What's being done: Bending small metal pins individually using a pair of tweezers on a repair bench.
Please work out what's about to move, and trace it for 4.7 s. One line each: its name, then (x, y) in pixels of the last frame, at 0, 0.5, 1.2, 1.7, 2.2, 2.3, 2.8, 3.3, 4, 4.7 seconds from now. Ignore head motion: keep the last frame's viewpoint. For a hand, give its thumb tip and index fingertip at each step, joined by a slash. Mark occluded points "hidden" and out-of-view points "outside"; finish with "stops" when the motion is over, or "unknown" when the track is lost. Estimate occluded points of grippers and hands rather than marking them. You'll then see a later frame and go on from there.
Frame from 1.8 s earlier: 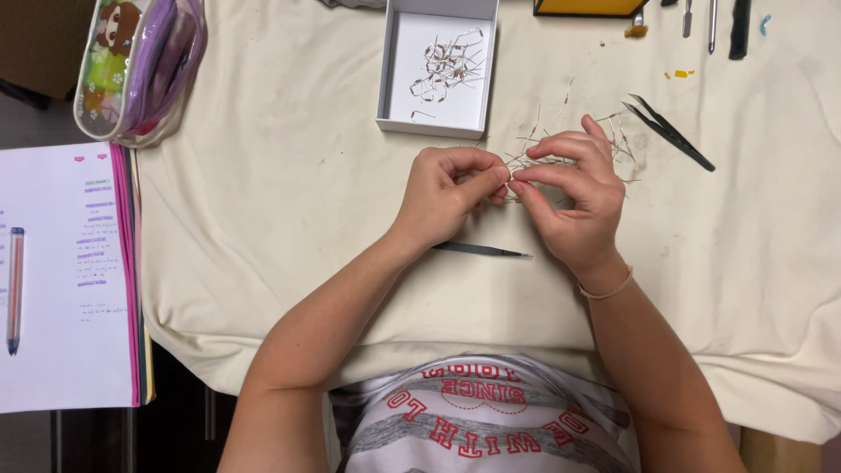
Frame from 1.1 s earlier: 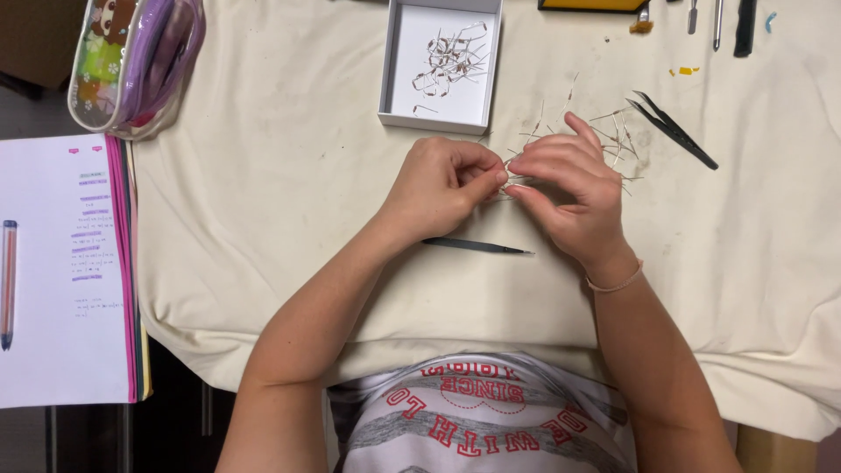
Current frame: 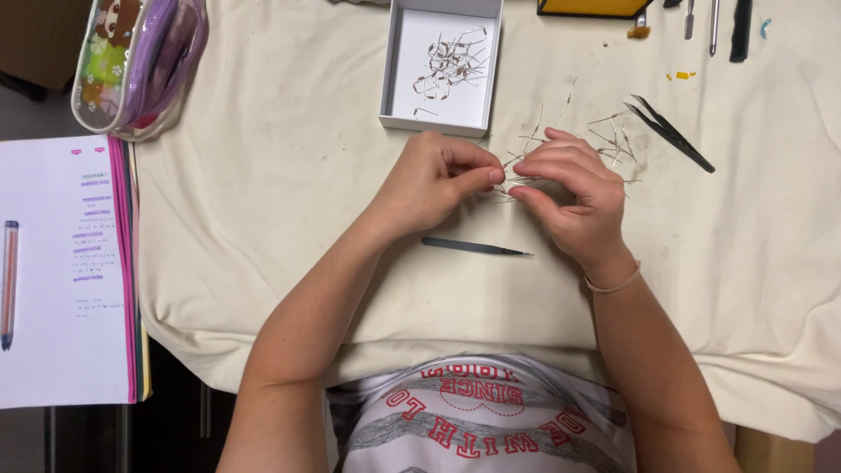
straight black tweezers: (476, 247) (476, 247) (481, 251) (505, 157) (504, 164) (508, 170) (506, 178) (507, 179) (506, 177) (517, 185)
small metal pin: (505, 175) (447, 75) hidden hidden hidden hidden hidden hidden hidden hidden
small metal pin: hidden hidden hidden hidden (559, 125) (560, 122) (532, 139) (541, 148) (530, 141) (545, 149)
left hand: (497, 172)/(506, 169) (442, 78)/(449, 82) (489, 269)/(487, 244) (518, 158)/(523, 135) (496, 166)/(523, 158) (503, 172)/(527, 161) (508, 181)/(530, 177) (508, 179)/(526, 181) (504, 175)/(522, 186) (516, 185)/(533, 197)
right hand: (507, 188)/(516, 170) (552, 154)/(559, 145) (563, 154)/(566, 155) (565, 150)/(568, 151) (587, 135)/(580, 140) (589, 131)/(583, 137) (562, 149)/(551, 147) (571, 148)/(562, 148) (582, 145)/(564, 142) (551, 154)/(550, 151)

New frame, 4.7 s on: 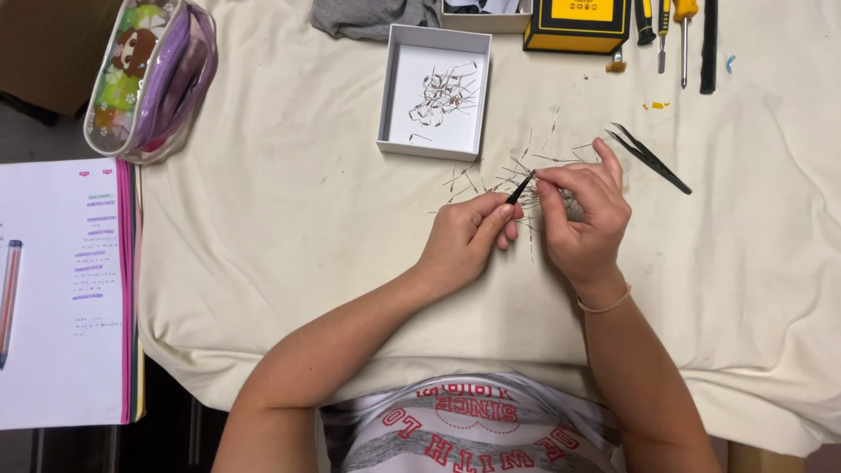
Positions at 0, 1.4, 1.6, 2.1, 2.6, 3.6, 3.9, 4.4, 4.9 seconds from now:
straight black tweezers: (507, 205) (526, 235) (525, 235) (523, 231) (534, 241) (521, 224) (515, 216) (510, 212) (503, 203)
small metal pin: (534, 172) (553, 208) (553, 206) (550, 204) (560, 213) (544, 195) (540, 181) (534, 179) (524, 171)
left hand: (507, 206)/(523, 217) (530, 232)/(537, 254) (531, 230)/(539, 254) (531, 228)/(538, 253) (539, 239)/(548, 258) (526, 227)/(539, 237) (518, 217)/(531, 226) (512, 213)/(526, 222) (503, 206)/(515, 204)
right hand: (539, 176)/(538, 174) (567, 214)/(538, 197) (561, 213)/(539, 200) (550, 211)/(536, 194) (556, 237)/(543, 198) (546, 221)/(534, 195) (529, 203)/(542, 189) (529, 195)/(537, 192) (521, 191)/(530, 189)

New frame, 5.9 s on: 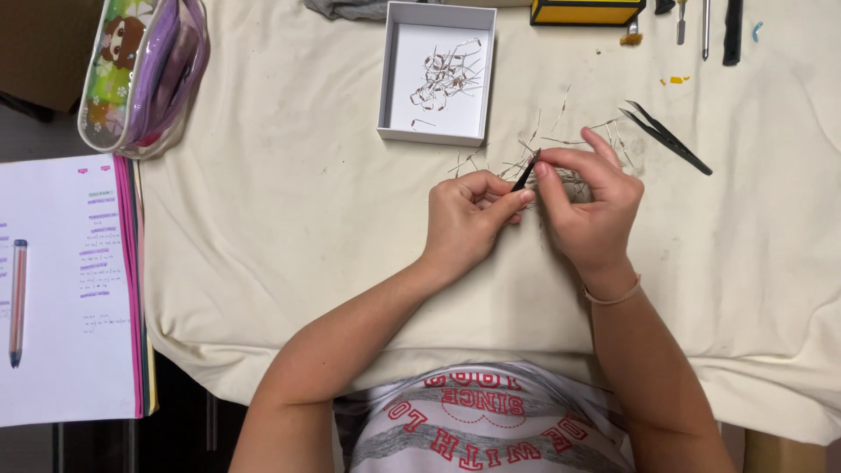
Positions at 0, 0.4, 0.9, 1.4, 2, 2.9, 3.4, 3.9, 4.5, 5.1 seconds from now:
straight black tweezers: (515, 189) (519, 190) (520, 195) (516, 230) stops
small metal pin: (539, 152) (542, 153) (551, 148) (518, 167) (512, 174) (510, 172) (514, 172) stops
left hand: (526, 195)/(519, 193) (530, 194)/(519, 201) (533, 205)/(523, 192) (508, 174)/(513, 169) (507, 178)/(504, 183) (508, 167)/(507, 152) (506, 170)/(511, 165) (515, 176)/(516, 157) (507, 171)/(515, 161) (505, 173)/(511, 163)
right hand: (540, 163)/(541, 159) (560, 156)/(543, 165) (561, 146)/(554, 150) (531, 161)/(520, 170) (519, 167)/(524, 181) (506, 181)/(518, 169) (506, 185)/(519, 176) (515, 175)/(529, 160) (512, 175)/(525, 161) (521, 173)/(519, 161)

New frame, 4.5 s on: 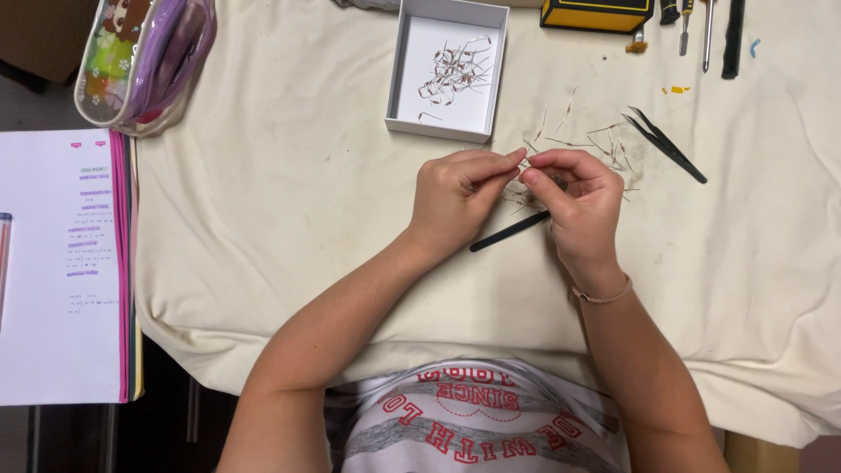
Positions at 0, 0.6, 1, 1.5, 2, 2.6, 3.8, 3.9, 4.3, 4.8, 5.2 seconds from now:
straight black tweezers: (519, 226) (519, 226) (519, 226) (519, 226) (519, 226) (519, 226) (518, 226) (520, 211) (531, 196) stops
small metal pin: (524, 162) (523, 168) (528, 172) (525, 165) (525, 163) (522, 164) (589, 127) (604, 127) (561, 150) (556, 155) (553, 155)
left hand: (512, 169)/(522, 159) (511, 170)/(517, 161) (516, 178)/(523, 173) (509, 162)/(515, 164) (515, 163)/(519, 143) (512, 167)/(513, 152) (521, 225)/(523, 218) (528, 216)/(522, 206) (536, 212)/(541, 184) (538, 204)/(542, 195) (533, 201)/(541, 198)
right hand: (517, 172)/(530, 160) (526, 171)/(525, 160) (534, 167)/(540, 150) (525, 173)/(537, 163) (532, 166)/(538, 165) (529, 170)/(532, 166) (598, 150)/(589, 140) (615, 148)/(610, 137) (578, 160)/(571, 155) (567, 163)/(560, 160) (568, 164)/(561, 160)

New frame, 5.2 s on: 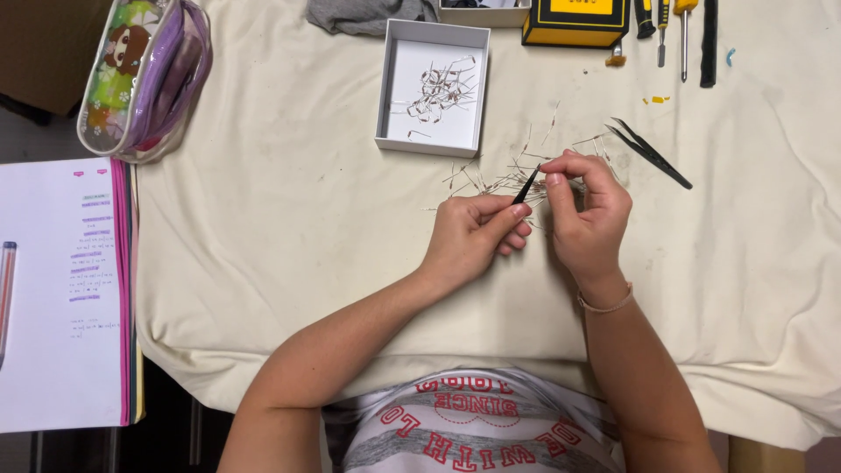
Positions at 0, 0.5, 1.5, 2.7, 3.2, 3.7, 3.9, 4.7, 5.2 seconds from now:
straight black tweezers: (514, 206) (510, 205) (514, 220) (513, 220) (514, 220) (514, 219) (513, 219) (515, 218) (520, 227)
small metal pin: (539, 166) (535, 167) (552, 206) (546, 206) (550, 203) (550, 204) (550, 203) (549, 200) (557, 210)
left hand: (522, 210)/(529, 207) (514, 209)/(523, 208) (519, 213)/(524, 230) (517, 218)/(523, 235) (519, 219)/(522, 236) (519, 217)/(520, 235) (518, 217)/(520, 233) (521, 217)/(522, 235) (527, 223)/(532, 240)
right hand: (553, 173)/(546, 170) (544, 173)/(539, 172) (561, 211)/(540, 190) (545, 232)/(536, 196) (536, 229)/(535, 179) (539, 224)/(535, 191) (539, 225)/(534, 189) (533, 225)/(534, 179) (551, 231)/(531, 177)

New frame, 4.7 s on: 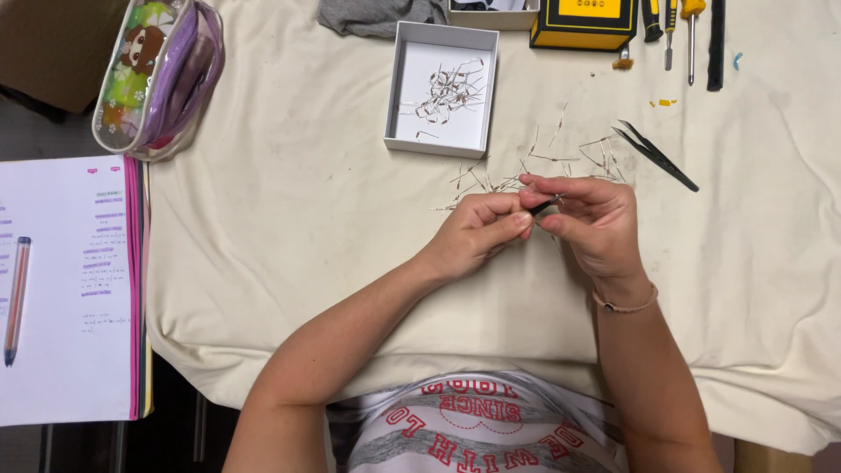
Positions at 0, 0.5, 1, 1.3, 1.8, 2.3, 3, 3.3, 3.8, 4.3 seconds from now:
straight black tweezers: (523, 217) (529, 225) (529, 227) (525, 220) (500, 233) (473, 202) (474, 198) (497, 214) (511, 209) (509, 205)
small metal pin: (557, 200) (565, 209) (567, 212) (565, 203) (561, 187) (557, 171) (524, 185) (563, 167) (547, 177) (538, 176)
left hand: (529, 217)/(530, 234) (535, 222)/(540, 238) (536, 223)/(540, 239) (535, 215)/(541, 232) (518, 241)/(522, 230) (520, 206)/(518, 190) (511, 193)/(510, 175) (526, 210)/(530, 210) (531, 205)/(540, 212) (520, 200)/(532, 225)
right hand: (541, 225)/(542, 179) (559, 230)/(540, 177) (547, 234)/(536, 193) (550, 228)/(543, 182) (553, 195)/(574, 149) (556, 172)/(565, 162) (530, 186)/(530, 184) (564, 171)/(566, 169) (552, 177)/(556, 175) (546, 182)/(552, 180)

